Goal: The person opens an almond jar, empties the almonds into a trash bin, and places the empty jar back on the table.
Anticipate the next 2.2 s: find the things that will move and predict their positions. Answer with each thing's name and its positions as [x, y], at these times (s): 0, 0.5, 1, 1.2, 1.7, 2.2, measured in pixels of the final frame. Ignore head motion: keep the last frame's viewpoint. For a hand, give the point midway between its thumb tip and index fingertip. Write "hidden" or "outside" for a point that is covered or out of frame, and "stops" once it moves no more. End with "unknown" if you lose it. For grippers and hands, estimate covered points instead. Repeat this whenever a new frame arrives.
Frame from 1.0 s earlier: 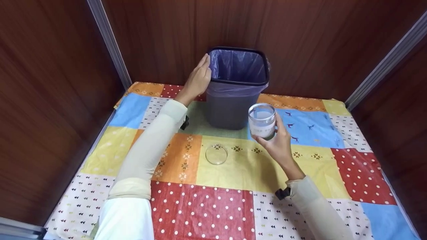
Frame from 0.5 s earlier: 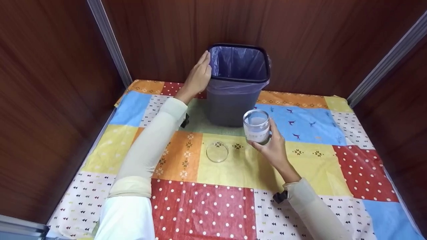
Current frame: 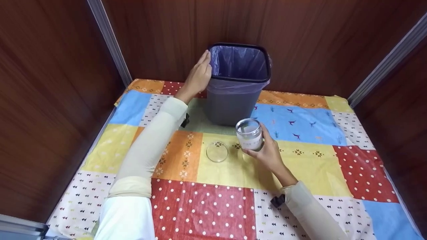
clear glass jar with label: [250, 135] [244, 141] [245, 142] [246, 143] [247, 148] [247, 148]
right hand: [255, 134] [250, 140] [251, 142] [251, 144] stops

